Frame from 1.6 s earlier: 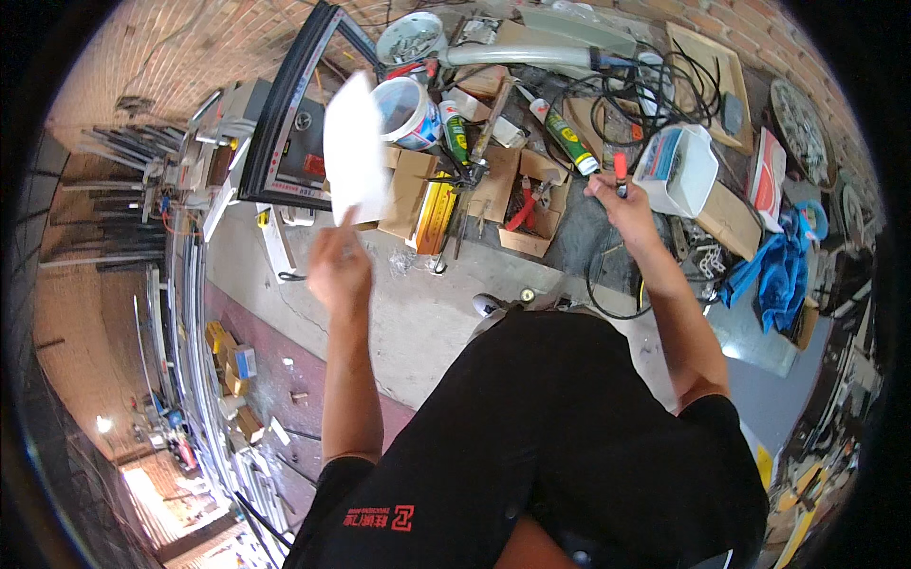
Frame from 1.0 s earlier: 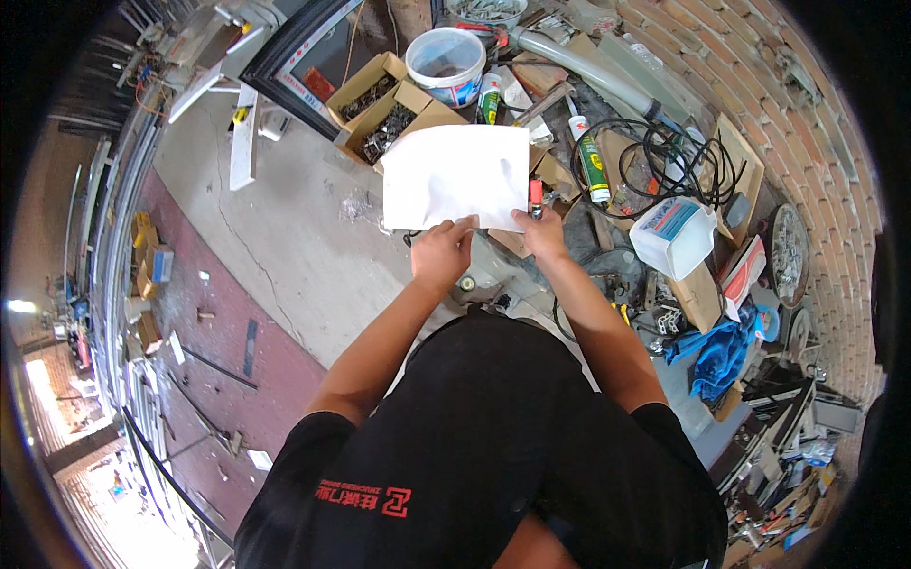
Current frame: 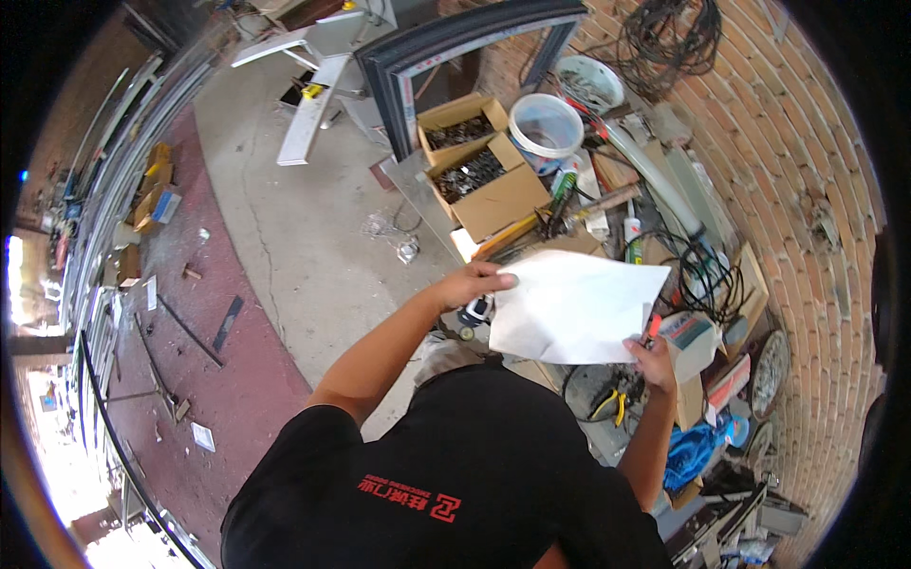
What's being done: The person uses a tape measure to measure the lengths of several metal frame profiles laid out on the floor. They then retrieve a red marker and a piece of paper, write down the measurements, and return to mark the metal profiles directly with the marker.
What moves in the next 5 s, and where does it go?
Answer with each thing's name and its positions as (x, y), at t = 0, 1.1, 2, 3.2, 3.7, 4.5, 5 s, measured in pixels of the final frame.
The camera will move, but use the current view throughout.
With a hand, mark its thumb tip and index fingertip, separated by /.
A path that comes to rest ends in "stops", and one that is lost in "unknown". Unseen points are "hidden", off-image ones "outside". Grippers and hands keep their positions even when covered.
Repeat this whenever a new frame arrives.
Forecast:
white paper sheet: (576, 307) (585, 333) (555, 364) stops
red-capped marker: (651, 333) (645, 365) (575, 348) (572, 366) (576, 368) (576, 367) (584, 370)
black tape measure: (477, 309) (503, 325) (495, 356) stops
left hand: (511, 280)/(507, 290) (535, 307)/(524, 313) (523, 336)/(518, 337) (529, 337)/(503, 344) stops
right hand: (628, 342)/(631, 339) (627, 373)/(627, 375) (559, 341)/(556, 334) (562, 358)/(564, 348) (566, 360)/(568, 350) stops

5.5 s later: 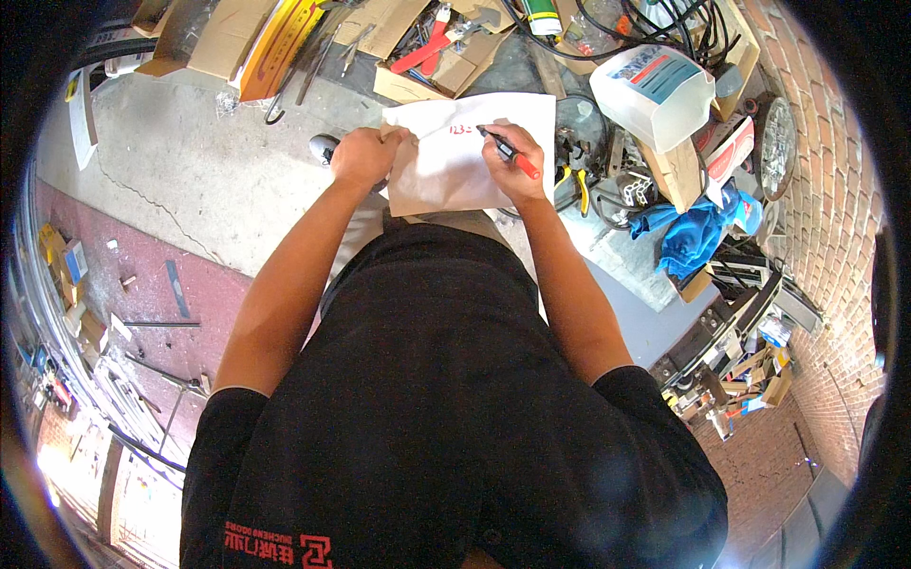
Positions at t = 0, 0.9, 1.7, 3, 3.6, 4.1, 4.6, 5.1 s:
white paper sheet: (461, 155) (460, 155) (297, 171) (300, 485) (362, 501) (421, 527) (433, 524) (413, 514)
red-capped marker: (510, 152) (503, 162) (420, 210) (311, 462) (341, 477) (286, 473) (304, 500) (349, 512)
black tape measure: (379, 185) (379, 184) (292, 272) (324, 471) (344, 478) (291, 472) (307, 499) (349, 513)
left hand: (407, 131)/(381, 159) (407, 138)/(387, 153) (268, 240)/(277, 240) (327, 481)/(326, 474) (382, 500)/(381, 496) (436, 527)/(437, 524) (447, 534)/(449, 538) (418, 527)/(420, 520)
right hand: (484, 142)/(488, 131) (483, 149)/(482, 134) (389, 186)/(387, 169) (327, 471)/(327, 462) (343, 477)/(344, 478) (295, 473)/(289, 470) (310, 500)/(306, 499) (353, 513)/(348, 512)

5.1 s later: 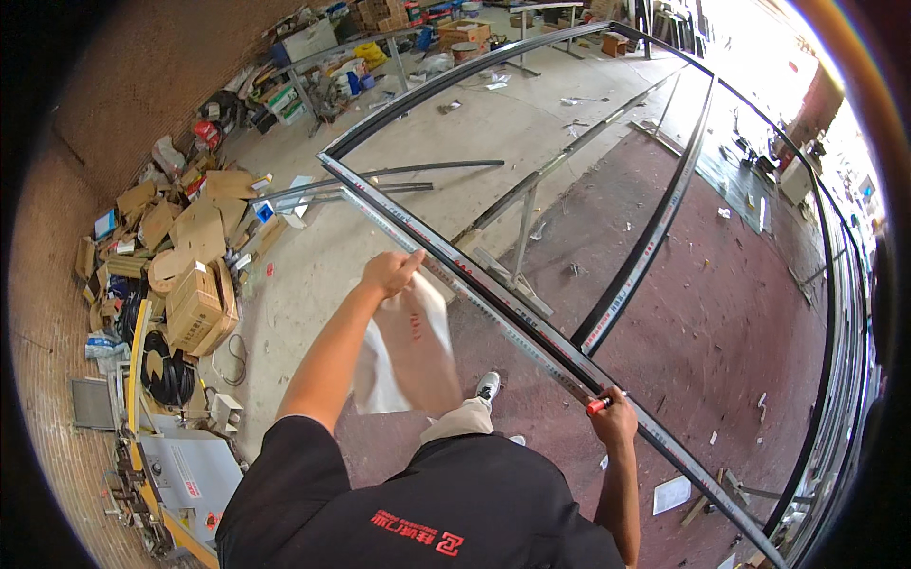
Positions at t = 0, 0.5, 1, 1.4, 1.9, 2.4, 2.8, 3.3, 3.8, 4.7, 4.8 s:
white paper sheet: (407, 349) (455, 270) (441, 268) (436, 266) (393, 254) (383, 256) (377, 257) (357, 256) (401, 280) (477, 305) (477, 304)
red-capped marker: (599, 405) (615, 371) (650, 420) (627, 396) (618, 384) (618, 392) (618, 392) (617, 395) (622, 379) (646, 448) (646, 450)
black tape measure: (602, 403) (600, 357) (640, 404) (618, 381) (615, 370) (614, 379) (616, 375) (618, 365) (622, 359) (655, 429) (655, 429)
left hand: (421, 257)/(414, 276) (418, 208)/(418, 219) (405, 211)/(408, 222) (396, 212)/(395, 222) (373, 201)/(369, 211) (368, 207)/(365, 214) (364, 206)/(364, 215) (353, 201)/(354, 210) (415, 197)/(415, 210) (486, 212)/(482, 223) (488, 212)/(485, 222)
right hand: (589, 400)/(604, 400) (602, 366)/(619, 369) (643, 415)/(655, 414) (620, 392)/(634, 393) (606, 374)/(624, 385) (609, 392)/(622, 393) (604, 387)/(623, 396) (605, 390)/(622, 396) (608, 368)/(626, 379) (633, 430)/(660, 440) (632, 431)/(659, 441)

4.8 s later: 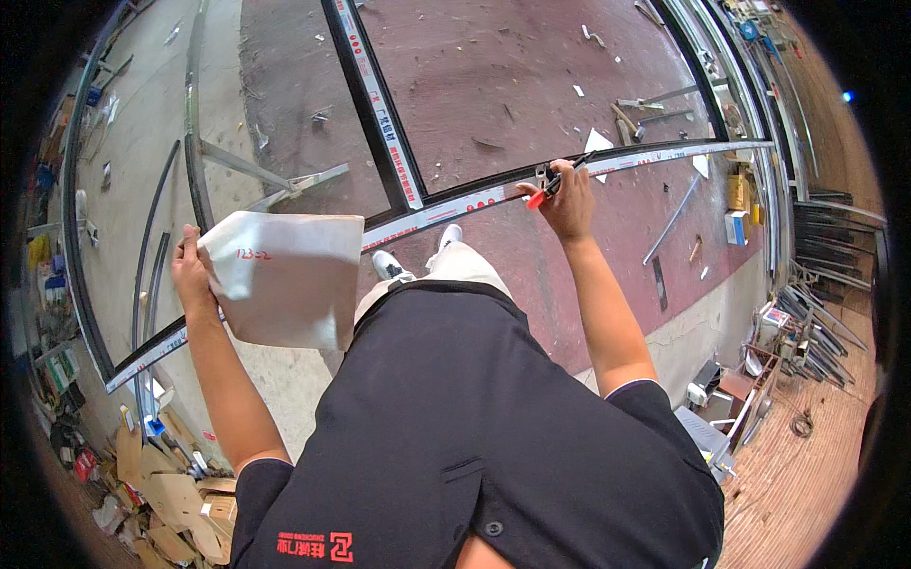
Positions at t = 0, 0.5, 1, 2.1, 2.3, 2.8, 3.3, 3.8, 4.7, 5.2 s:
white paper sheet: (283, 279) (278, 249) (307, 246) (320, 229) (351, 228) (391, 227) (407, 231) (421, 229) (417, 235) (416, 236)
red-capped marker: (554, 186) (558, 185) (564, 192) (595, 205) (611, 224) (471, 205) (485, 203) (496, 196) (454, 231) (444, 234)
left hand: (187, 228)/(199, 232) (178, 207)/(192, 213) (208, 198)/(220, 205) (223, 194)/(235, 202) (238, 192)/(252, 199) (277, 205)/(296, 208) (376, 260)/(371, 238) (409, 276)/(402, 242) stops
right hand: (522, 185)/(556, 168) (525, 190)/(559, 169) (534, 189)/(567, 180) (596, 185)/(560, 194) (602, 194)/(600, 206) (448, 196)/(479, 187) (471, 209)/(480, 192) (484, 204)/(488, 188) (424, 237)/(424, 225) (416, 239)/(417, 227)

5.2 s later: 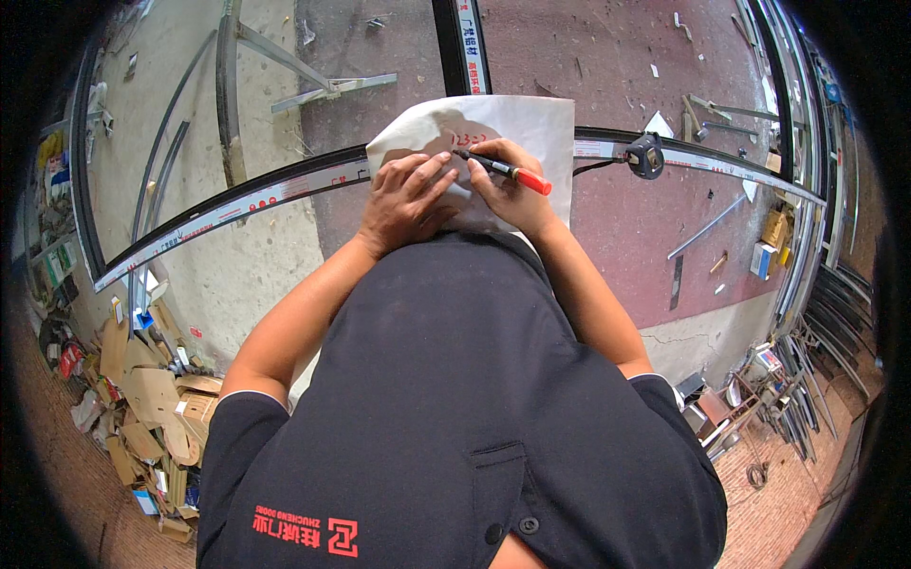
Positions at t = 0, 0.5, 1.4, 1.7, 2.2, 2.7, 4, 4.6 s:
red-capped marker: (505, 169) (506, 173) (506, 173) (505, 173) (513, 176) (509, 179) (521, 185) (536, 180)
right hand: (473, 167)/(476, 154) (475, 167)/(477, 156) (474, 169)/(476, 156) (473, 167)/(475, 154) (479, 172)/(481, 159) (476, 178)/(478, 164) (491, 177)/(494, 166) (502, 174)/(505, 165)

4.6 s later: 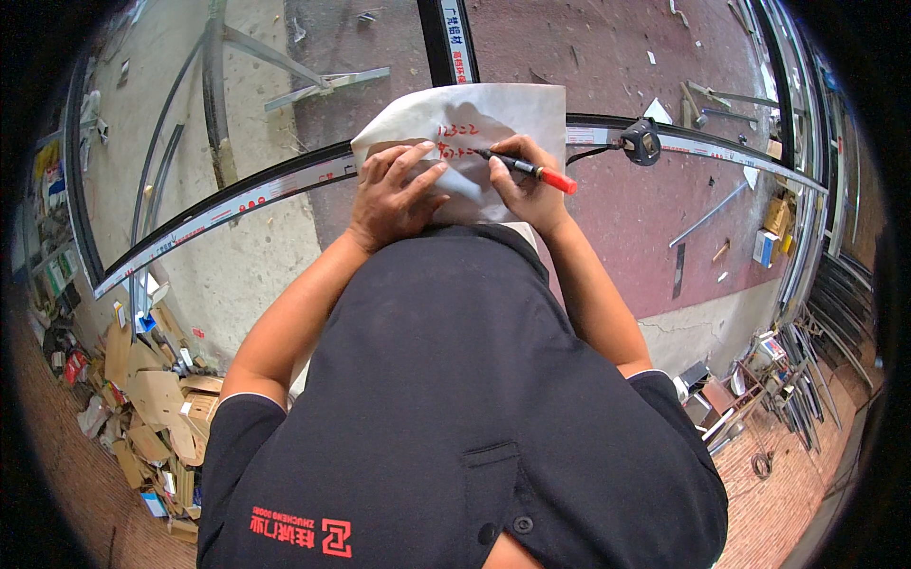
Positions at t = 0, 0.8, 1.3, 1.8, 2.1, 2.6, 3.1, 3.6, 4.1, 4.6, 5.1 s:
white paper sheet: (464, 154) (465, 151) (477, 125) (478, 124) (478, 121) (480, 118) (472, 107) (472, 107) (472, 107) (472, 107) hidden
red-capped marker: (528, 169) (571, 131) (592, 105) (635, 151) (633, 156) (652, 219) (681, 286) (716, 272) (767, 255) (794, 272) (805, 199)
black tape measure: (641, 142) (641, 142) (641, 142) (641, 136) (637, 141) (658, 205) (691, 280) (720, 258) (760, 225) (765, 194) (789, 182)
left hand: (444, 197)/(445, 168) (446, 197)/(445, 166) (393, 148)/(353, 122) (404, 147)/(364, 121) (399, 145)/(361, 115) (403, 136)/(403, 120) (676, 261)/(682, 242) (723, 248)/(707, 238) (763, 238)/(747, 225) (760, 189)/(752, 189) (786, 177)/(778, 177)
right hand: (493, 164)/(496, 155) (558, 115)/(576, 105) (580, 84)/(591, 77) (620, 133)/(651, 126) (614, 146)/(645, 131) (636, 205)/(663, 198) (672, 277)/(686, 273) (713, 259)/(720, 256) (763, 245)/(771, 245) (794, 258)/(794, 259) (806, 192)/(800, 191)

